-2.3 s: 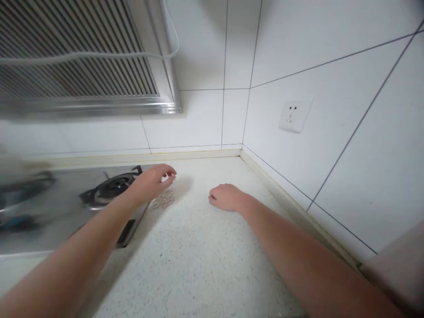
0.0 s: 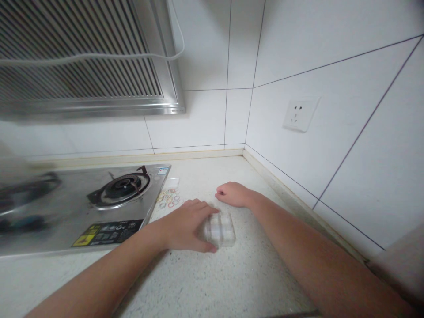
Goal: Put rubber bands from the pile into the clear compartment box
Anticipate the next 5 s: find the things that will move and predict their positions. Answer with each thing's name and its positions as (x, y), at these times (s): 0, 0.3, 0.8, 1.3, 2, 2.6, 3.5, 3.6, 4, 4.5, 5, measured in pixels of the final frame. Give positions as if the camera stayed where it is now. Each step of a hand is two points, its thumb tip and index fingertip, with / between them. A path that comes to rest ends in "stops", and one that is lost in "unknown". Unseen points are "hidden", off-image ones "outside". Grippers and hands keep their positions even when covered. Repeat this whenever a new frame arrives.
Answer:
clear compartment box: (221, 229) (221, 230) (224, 235) (222, 242) stops
red rubber band: hidden hidden hidden hidden hidden hidden hidden (194, 194) (212, 199) stops
left hand: (214, 255)/(222, 215) (210, 252)/(218, 216) (212, 262)/(222, 221) (209, 270)/(219, 227) (175, 186)/(167, 190) (169, 190)/(171, 190) (183, 187)/(184, 190) (193, 190)/(194, 193) (209, 199)/(210, 205) (211, 204)/(210, 206) (210, 203)/(209, 206)
right hand: (217, 196)/(223, 201) (217, 198)/(221, 200) (222, 206)/(225, 210) (224, 210)/(227, 214) (229, 204)/(231, 208) (231, 206)/(232, 209) (229, 206)/(231, 210) (227, 205)/(227, 208) (216, 200)/(216, 202) stops

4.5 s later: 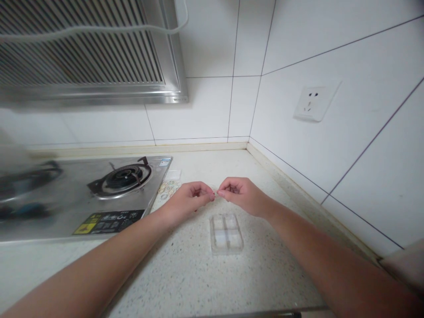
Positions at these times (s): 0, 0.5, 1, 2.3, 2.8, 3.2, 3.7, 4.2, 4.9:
red rubber band: (216, 193) (216, 194) (217, 193) (216, 194) (217, 195) (218, 195) (218, 195) (219, 197) (225, 195)

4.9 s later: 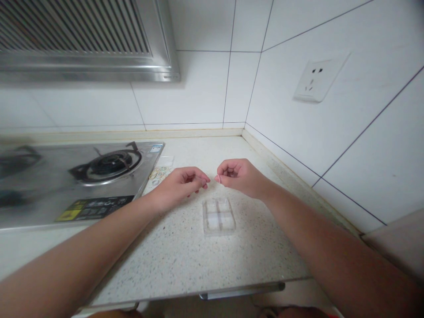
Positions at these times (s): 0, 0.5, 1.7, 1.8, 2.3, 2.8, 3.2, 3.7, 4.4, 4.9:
red rubber band: (219, 178) (217, 177) (220, 200) (220, 203) (221, 208) stops
right hand: (216, 182)/(219, 181) (216, 179)/(216, 181) (223, 201)/(224, 200) (223, 203)/(224, 203) (224, 209)/(224, 208) (223, 208)/(225, 208) (225, 210)/(226, 210) (224, 206)/(228, 205) (230, 206)/(228, 212) (224, 198)/(232, 201)

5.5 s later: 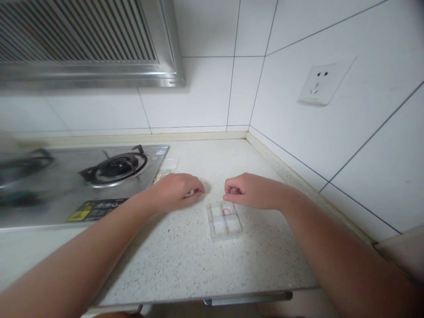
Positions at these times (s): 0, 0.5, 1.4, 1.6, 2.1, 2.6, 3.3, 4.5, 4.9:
yellow rubber band: hidden hidden hidden (170, 171) (201, 182) (213, 186) (216, 183) stops
left hand: (199, 193)/(203, 194) (165, 168)/(165, 167) (168, 173)/(168, 173) (168, 171)/(168, 172) (201, 176)/(199, 180) (214, 182)/(212, 185) (213, 185)/(211, 188) stops
right hand: (227, 199)/(233, 200) (231, 196)/(233, 198) (230, 197)/(233, 200) (229, 195)/(231, 199) (220, 191)/(218, 191) (216, 186)/(219, 187) (218, 182)/(221, 185) (220, 189)/(217, 178) (220, 192)/(212, 178)

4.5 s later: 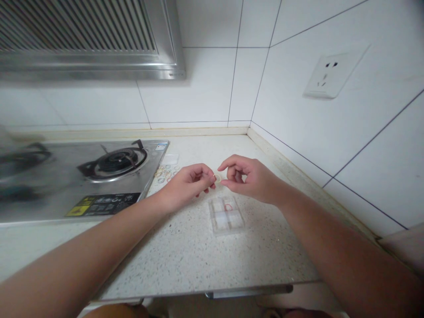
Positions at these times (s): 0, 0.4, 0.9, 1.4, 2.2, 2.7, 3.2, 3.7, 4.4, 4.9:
right hand: (223, 184)/(220, 173) (222, 186)/(214, 173) (223, 185)/(217, 177) (222, 184)/(219, 179) (224, 184)/(217, 175) (223, 190)/(216, 180) (223, 186)/(220, 177) (222, 191)/(223, 178) (222, 181)/(223, 183) (227, 172)/(228, 175)

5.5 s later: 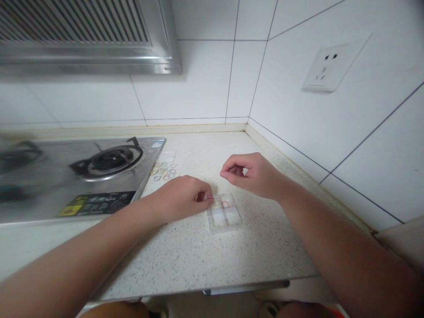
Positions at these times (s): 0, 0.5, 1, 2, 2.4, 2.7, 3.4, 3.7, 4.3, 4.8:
pale blue-green rubber band: hidden hidden hidden hidden hidden hidden hidden (167, 164) (208, 182) (216, 186)
left hand: (209, 201)/(208, 206) (209, 199)/(210, 204) (206, 207)/(208, 212) (164, 146)/(168, 151) (168, 162)/(165, 165) (161, 161)/(160, 163) (163, 165)/(161, 166) (164, 165)/(164, 166) (204, 182)/(204, 186) (212, 186)/(212, 191)
right hand: (223, 176)/(224, 177) (227, 168)/(228, 170) (226, 171)/(226, 175) (231, 172)/(230, 174) (230, 174)/(228, 176) (229, 176)/(228, 178) (229, 177)/(228, 180) (229, 178)/(228, 180) (224, 182)/(223, 182) (221, 187)/(221, 189)

